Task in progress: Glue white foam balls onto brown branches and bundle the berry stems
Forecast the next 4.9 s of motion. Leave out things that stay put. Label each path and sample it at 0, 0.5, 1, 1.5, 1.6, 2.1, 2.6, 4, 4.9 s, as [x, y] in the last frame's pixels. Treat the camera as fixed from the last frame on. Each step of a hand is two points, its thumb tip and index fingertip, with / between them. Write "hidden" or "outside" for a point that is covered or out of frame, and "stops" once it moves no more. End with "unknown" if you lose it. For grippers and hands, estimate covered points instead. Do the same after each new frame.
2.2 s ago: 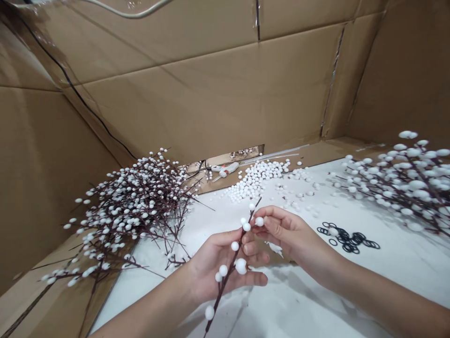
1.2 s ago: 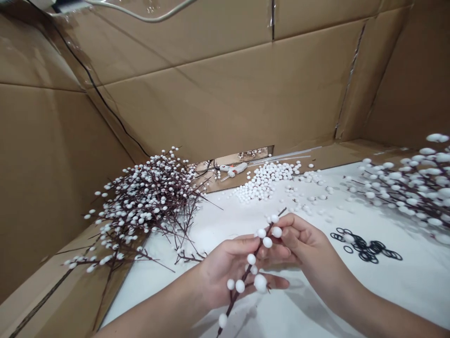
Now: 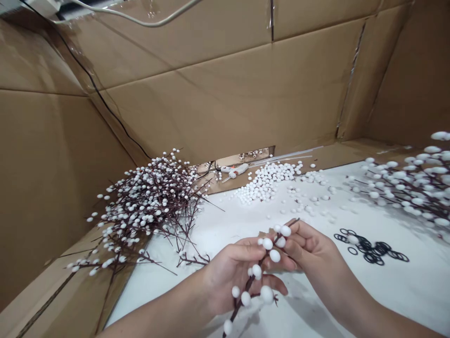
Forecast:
brown branch with white berries: [255, 274] [251, 274] [254, 285] [248, 280] [247, 306] outside outside [262, 322] [265, 320]
white foam ball: [285, 230] [278, 217] hidden hidden hidden hidden hidden hidden hidden
white foam ball: hidden hidden hidden [351, 270] [329, 250] [340, 243] [367, 292] [285, 237] [290, 249]
left hand: [266, 253]/[282, 252] [268, 240]/[275, 249] [280, 250]/[285, 248] [258, 223]/[273, 236] [256, 221]/[269, 238] [296, 312]/[268, 289] [279, 305]/[264, 294] [297, 269]/[286, 281] [288, 260]/[287, 278]
right hand: [278, 235]/[279, 243] [275, 226]/[272, 223] [361, 316]/[346, 300] [343, 272]/[339, 278] [323, 252]/[316, 257] [335, 246]/[323, 240] [361, 300]/[340, 284] [285, 236]/[279, 231] [293, 248]/[287, 248]

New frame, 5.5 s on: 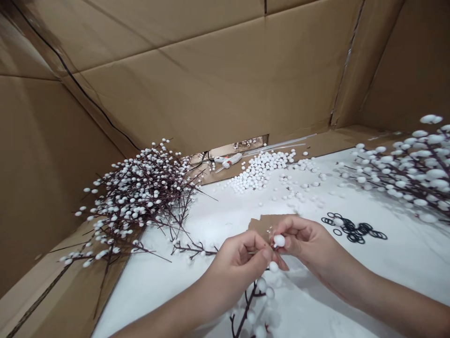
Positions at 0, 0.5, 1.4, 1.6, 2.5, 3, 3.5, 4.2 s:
brown branch with white berries: [250, 300] [253, 304] [249, 304] [250, 303] [249, 315] [239, 308] [196, 270] [198, 276]
white foam ball: [279, 240] [281, 247] [276, 242] [277, 245] [281, 255] [265, 230] [195, 179] [172, 194]
left hand: [273, 245]/[272, 262] [276, 248]/[277, 268] [273, 243]/[276, 263] [276, 247]/[276, 267] [281, 257]/[281, 277] [266, 236]/[264, 253] [199, 186]/[206, 189] [185, 258]/[197, 252]
right hand: [278, 237]/[276, 241] [277, 242]/[278, 246] [276, 240]/[274, 244] [278, 242]/[276, 250] [268, 234]/[285, 277] [284, 210]/[295, 261] [216, 326]/[217, 304] [202, 326]/[215, 326]

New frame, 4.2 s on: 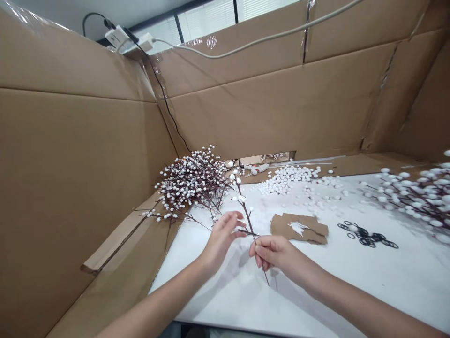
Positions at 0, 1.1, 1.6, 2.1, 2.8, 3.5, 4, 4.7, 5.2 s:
brown branch with white berries: [248, 221] [233, 217] [233, 215] [238, 206] [240, 210] [240, 209] [241, 213] stops
white foam ball: [232, 177] [211, 185] [217, 175] [232, 154] [233, 160] [233, 161] [237, 164] [242, 165] [244, 164]
white foam ball: hidden hidden hidden [252, 227] [247, 230] [247, 230] [247, 232] stops
left hand: [237, 215]/[241, 216] [237, 217]/[239, 218] [237, 216]/[239, 220] [240, 221]/[238, 225] [241, 226]/[239, 231] stops
right hand: [249, 245]/[251, 259] [254, 220]/[251, 226] [257, 240]/[251, 247] [251, 227]/[252, 224] [245, 230]/[247, 228] [245, 229]/[248, 230] [246, 232]/[249, 231] [245, 235]/[248, 234] [244, 235]/[249, 235]

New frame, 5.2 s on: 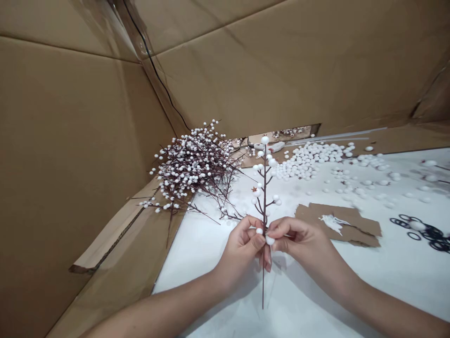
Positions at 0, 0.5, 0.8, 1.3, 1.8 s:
brown branch with white berries: [264, 211] [258, 210] stops
white foam ball: [265, 140] [253, 135] [242, 133] [234, 136] [240, 136]
white foam ball: [270, 239] [265, 233] stops
left hand: [264, 231]/[261, 234] [259, 225]/[256, 228] [260, 226]/[254, 226] [259, 221]/[251, 224] [260, 223]/[258, 227]
right hand: [267, 241]/[275, 241] [273, 229]/[274, 215] [282, 221]/[276, 225] [258, 263]/[256, 241] [261, 270]/[258, 261]

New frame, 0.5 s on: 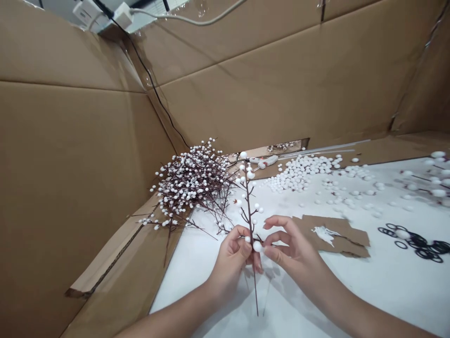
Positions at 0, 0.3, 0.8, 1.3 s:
white foam ball: [243, 155] [233, 154] [226, 156] [232, 156]
right hand: [264, 242]/[266, 228] [272, 234]/[268, 238] [253, 278]/[251, 255] [255, 285]/[253, 275]

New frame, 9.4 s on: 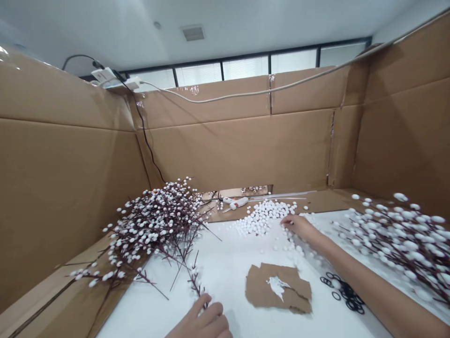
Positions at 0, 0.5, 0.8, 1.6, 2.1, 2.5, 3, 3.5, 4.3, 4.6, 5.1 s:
mostly bare brown branch: [199, 293] [231, 291] [240, 282] [226, 268] [227, 280] [225, 265] [234, 262] [236, 260] [246, 260] [249, 260] [254, 262]
cardboard scrap with white glue: [278, 287] [278, 287] [278, 287] [278, 287] [278, 287] [278, 287] [279, 287] [278, 286] [268, 284] [266, 284] [265, 284]
handful of white foam balls: hidden [299, 213] [320, 226] [317, 230] [314, 233] [304, 244] hidden hidden [288, 281] [286, 286] [287, 290]
left hand: [227, 326]/outside [228, 332]/outside [229, 307]/[242, 309] [213, 287]/[225, 283] [214, 291]/[216, 303] [213, 278]/[218, 286] [219, 278]/[222, 293] [220, 277]/[224, 293] [224, 283]/[228, 306] [231, 287]/[233, 306] [232, 290]/[232, 308]
right hand: [280, 222]/[279, 222] [294, 208]/[291, 209] [309, 213]/[306, 218] [298, 235]/[304, 241] [309, 230]/[308, 227] [288, 228]/[300, 242] [295, 271]/[310, 285] [297, 275]/[315, 283] [264, 280]/[283, 292] [259, 284]/[283, 295] [260, 290]/[285, 301]

